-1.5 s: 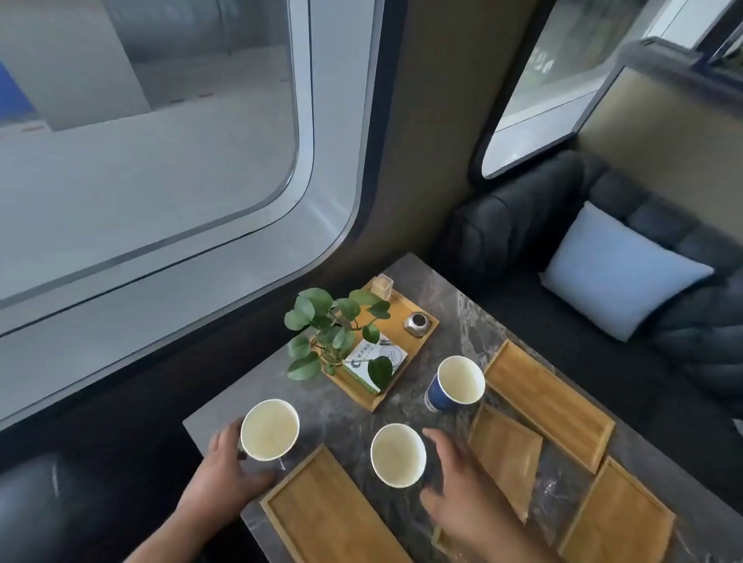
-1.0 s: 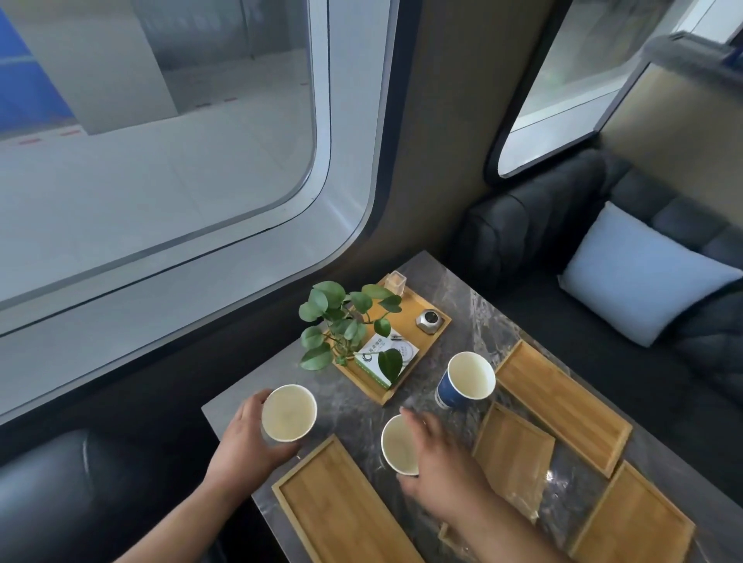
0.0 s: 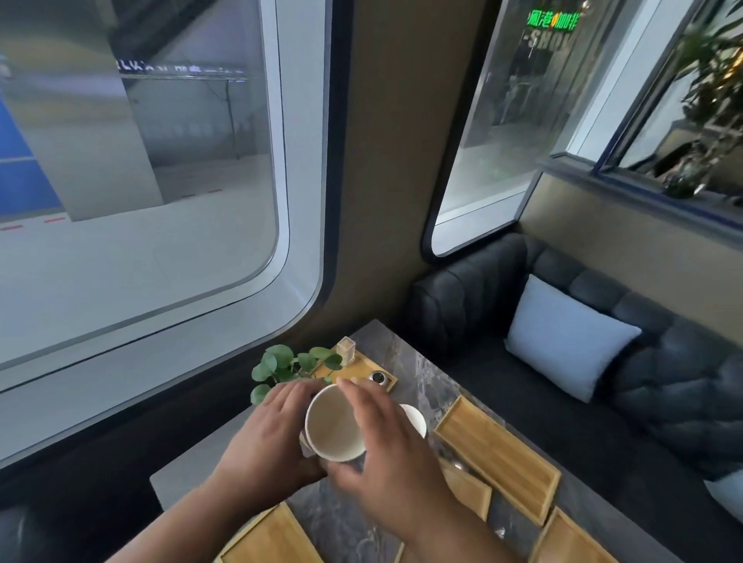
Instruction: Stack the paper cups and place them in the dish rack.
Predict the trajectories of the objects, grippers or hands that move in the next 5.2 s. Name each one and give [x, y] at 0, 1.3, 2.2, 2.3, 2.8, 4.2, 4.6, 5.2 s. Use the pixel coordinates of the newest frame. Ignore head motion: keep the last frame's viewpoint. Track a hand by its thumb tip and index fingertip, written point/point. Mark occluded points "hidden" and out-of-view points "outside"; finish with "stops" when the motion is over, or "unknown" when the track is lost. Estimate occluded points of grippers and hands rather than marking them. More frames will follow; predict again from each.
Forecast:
blue and white paper cup: [309, 441] [364, 413] outside outside outside outside outside outside
blue and white paper cup: [334, 424] [383, 402] outside outside outside outside outside outside
blue and white paper cup: [412, 420] [458, 387] outside outside outside outside outside outside
left hand: [340, 465]/[329, 387] [388, 438]/[375, 373] outside outside outside outside outside outside
right hand: [319, 460]/[340, 372] [450, 410]/[484, 351] outside outside outside outside outside outside

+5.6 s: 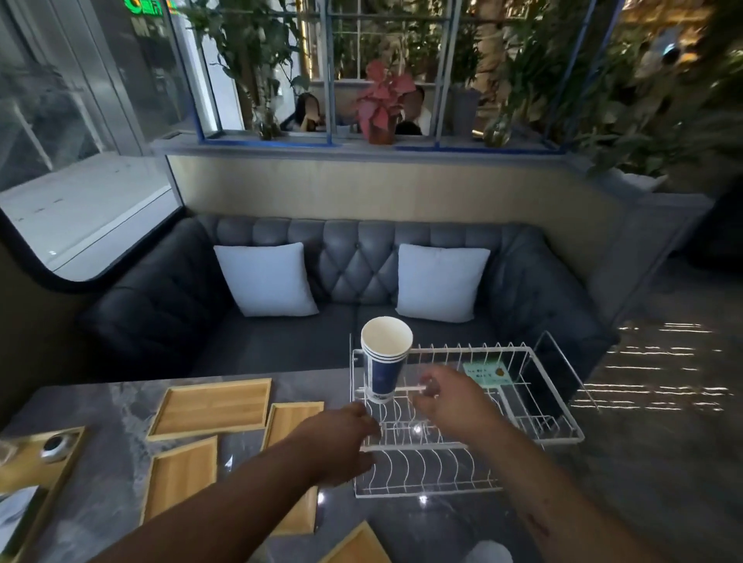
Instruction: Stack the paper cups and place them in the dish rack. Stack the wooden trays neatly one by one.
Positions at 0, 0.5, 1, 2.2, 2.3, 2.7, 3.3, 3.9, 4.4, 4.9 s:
rectangular wooden tray: [358, 548] [358, 548] outside outside outside outside outside outside outside hidden
left hand: [377, 456]/[381, 428] [323, 550]/[329, 524] outside outside outside outside outside outside outside outside
right hand: [412, 403]/[417, 389] outside outside outside outside outside outside outside outside outside

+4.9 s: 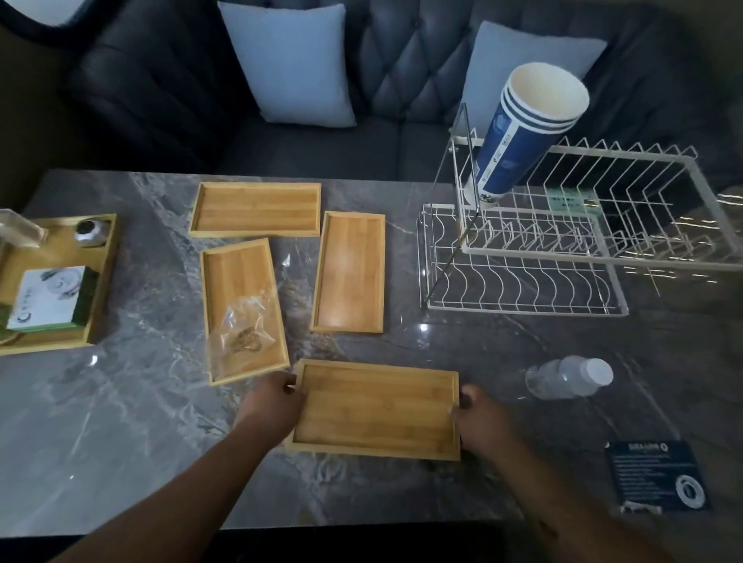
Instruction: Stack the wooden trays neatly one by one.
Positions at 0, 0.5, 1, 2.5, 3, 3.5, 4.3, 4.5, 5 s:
rectangular wooden tray: [374, 410] [368, 409] [371, 411] [377, 431] [377, 431] [377, 431] [377, 431] [377, 431] hidden
rectangular wooden tray: [244, 310] [244, 310] [244, 310] [217, 327] [197, 351] [193, 345] [340, 368] [362, 383] [370, 406]
clear plastic bag: [243, 329] [243, 329] [239, 328] [55, 353] stops
left hand: [299, 390]/[299, 383] [303, 380]/[296, 386] [269, 368]/[259, 363] [151, 379]/[145, 390] [122, 385]/[120, 402] [104, 379]/[102, 382] [252, 353]/[249, 357] [279, 363]/[275, 367] [285, 386]/[284, 392]
right hand: [451, 406]/[456, 391] [447, 401]/[451, 388] [448, 384]/[455, 380] [174, 365]/[171, 363] [234, 312]/[247, 285] [247, 310]/[261, 287] [419, 357]/[423, 364] [442, 376]/[447, 383] [452, 397]/[454, 404]

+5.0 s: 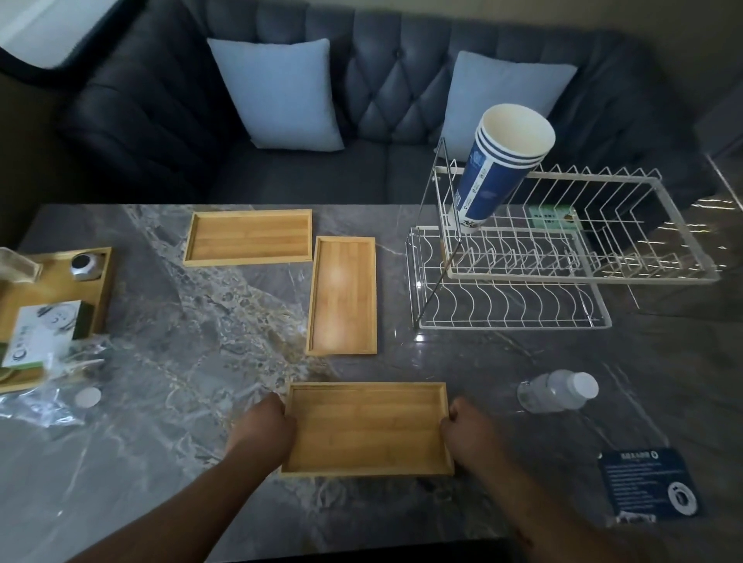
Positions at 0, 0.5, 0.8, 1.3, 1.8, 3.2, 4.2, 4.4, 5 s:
rectangular wooden tray: [367, 428] [368, 431] [348, 423] [312, 425] [307, 426] [307, 426] hidden hidden hidden
rectangular wooden tray: [342, 295] [342, 295] [342, 295] [342, 295] [338, 293] [300, 323] [315, 419] [319, 425] [317, 425]
left hand: [283, 412]/[282, 418] [292, 418]/[286, 412] [271, 413]/[273, 419] [244, 407]/[223, 403] [222, 363]/[219, 365] [242, 338]/[233, 345] [229, 406]/[223, 412] [228, 419]/[227, 423] [231, 413]/[234, 413]
right hand: [446, 415]/[449, 423] [444, 418]/[447, 422] [424, 411]/[422, 411] [386, 390]/[394, 373] [306, 352]/[312, 347] [347, 312]/[352, 285] [388, 411]/[391, 397] [389, 421]/[391, 408] [383, 416]/[388, 421]

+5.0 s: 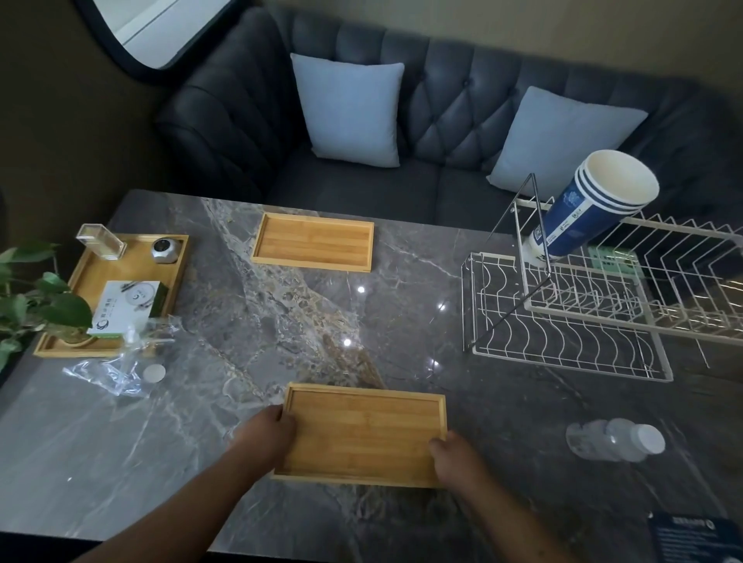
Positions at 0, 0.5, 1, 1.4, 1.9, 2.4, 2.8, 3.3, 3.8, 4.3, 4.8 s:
rectangular wooden tray: [362, 435] [361, 436] [356, 435] [359, 453] stops
rectangular wooden tray: [313, 241] [313, 241] [313, 241] [313, 241] [313, 241] [313, 241] [333, 275] [337, 278] [332, 323] [350, 373] [357, 427]
left hand: [288, 410]/[287, 410] [292, 404]/[287, 406] [279, 408]/[267, 414] [271, 358]/[256, 357] [267, 322]/[255, 308] [288, 296]/[279, 264] [284, 290]/[266, 264] [293, 283]/[267, 268] [259, 305]/[256, 318] [273, 356]/[266, 363] [271, 406]/[269, 414]
right hand: [434, 437]/[436, 443] [426, 444]/[425, 447] [428, 442]/[438, 438] [383, 361]/[397, 360] [343, 317]/[352, 308] [327, 287]/[325, 260] [347, 285]/[358, 278] [369, 288]/[391, 275] [392, 310]/[392, 310] [427, 366]/[430, 358] [438, 426]/[441, 411]

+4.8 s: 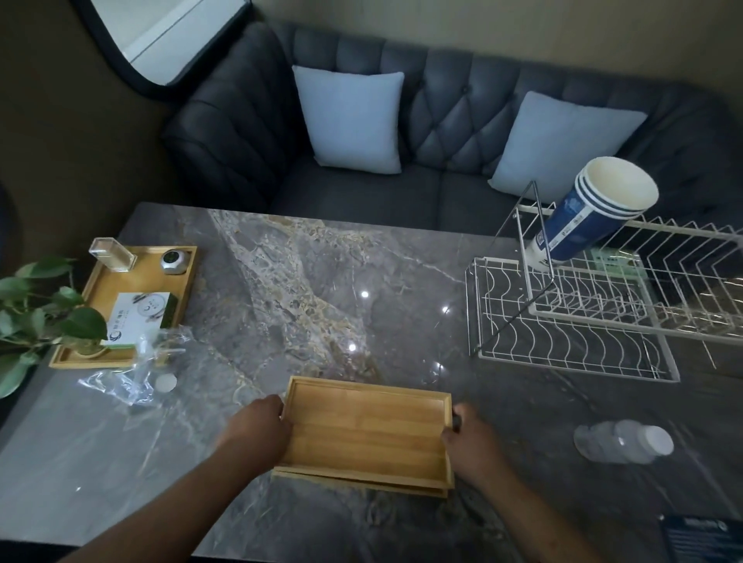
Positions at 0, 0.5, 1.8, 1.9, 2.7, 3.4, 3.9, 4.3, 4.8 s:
rectangular wooden tray: [366, 432] [365, 434] [356, 419] [355, 414] [342, 384] [350, 395] [350, 396] [339, 394] [342, 391]
left hand: [281, 413]/[279, 421] [288, 417]/[281, 418] [310, 405]/[313, 406] [304, 399]/[309, 401] [283, 399]/[273, 344] [292, 416]/[277, 344] [289, 401]/[285, 354] [289, 400]/[281, 351] [289, 399]/[277, 351]
right hand: [446, 430]/[449, 415] [442, 429]/[449, 417] [429, 442]/[425, 441] [427, 428]/[421, 429] [405, 403]/[413, 354] [400, 404]/[413, 352] [404, 405]/[418, 351] [384, 404]/[381, 337] [347, 400]/[340, 344]

